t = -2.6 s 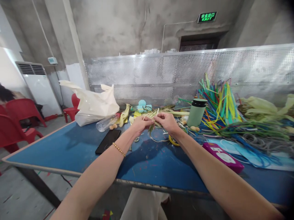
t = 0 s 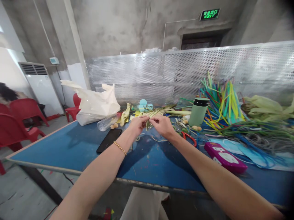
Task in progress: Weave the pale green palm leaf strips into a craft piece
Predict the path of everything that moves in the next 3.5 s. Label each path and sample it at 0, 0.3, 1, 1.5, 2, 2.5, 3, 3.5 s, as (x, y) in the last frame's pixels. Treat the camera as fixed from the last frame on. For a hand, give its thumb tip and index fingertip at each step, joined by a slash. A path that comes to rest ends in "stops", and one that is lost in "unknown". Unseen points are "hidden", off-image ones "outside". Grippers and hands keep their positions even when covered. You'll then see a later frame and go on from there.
right hand: (151, 120)/(151, 125) (149, 122)/(152, 126) (154, 121)/(154, 123) stops

